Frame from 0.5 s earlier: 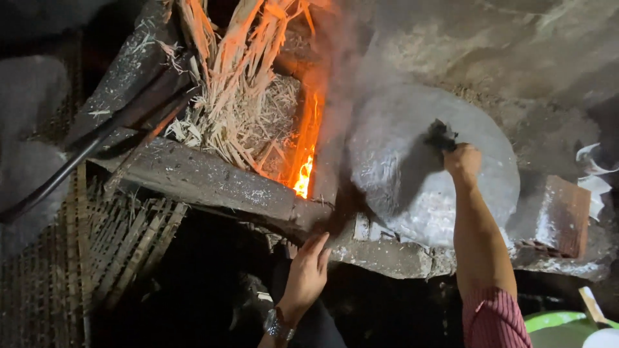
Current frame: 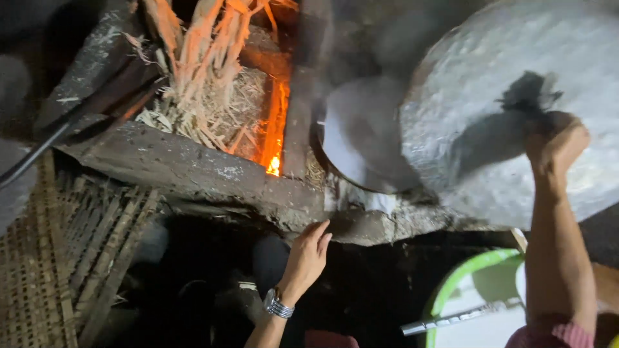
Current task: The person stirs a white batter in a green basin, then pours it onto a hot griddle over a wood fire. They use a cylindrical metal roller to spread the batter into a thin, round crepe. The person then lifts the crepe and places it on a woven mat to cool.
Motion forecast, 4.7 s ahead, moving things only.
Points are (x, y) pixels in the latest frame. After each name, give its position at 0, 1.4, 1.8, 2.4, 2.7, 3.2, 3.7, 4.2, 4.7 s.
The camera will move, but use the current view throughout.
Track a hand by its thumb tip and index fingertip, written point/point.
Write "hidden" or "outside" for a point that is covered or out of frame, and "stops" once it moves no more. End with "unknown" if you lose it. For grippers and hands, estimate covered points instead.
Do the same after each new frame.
large round metal lid: (527, 114) hidden hidden hidden hidden hidden (518, 211) stops
cylindrical metal roller: hidden outside outside (202, 187) (299, 144) (369, 129) (443, 147) (484, 170) (427, 179)
thin bamboo stick: hidden (202, 341) (202, 341) (215, 311) (218, 302) outside (143, 279) (264, 182) (216, 252)
left hand: (328, 237)/(329, 221) outside outside (149, 309)/(127, 307) (218, 300)/(227, 293) outside (153, 327)/(162, 292) (251, 296)/(247, 267) outside

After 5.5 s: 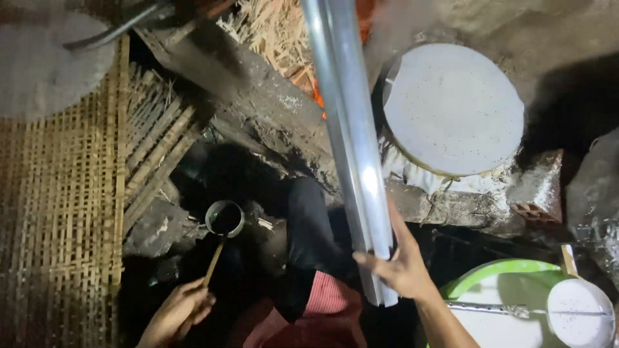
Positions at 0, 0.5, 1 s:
cylindrical metal roller: (350, 140) (355, 127) (85, 291)
left hand: (206, 288)/(214, 281) (197, 267)/(211, 253) (152, 283)/(130, 286)
right hand: (360, 254)/(384, 194) (364, 245)/(382, 186) (249, 311)/(208, 273)

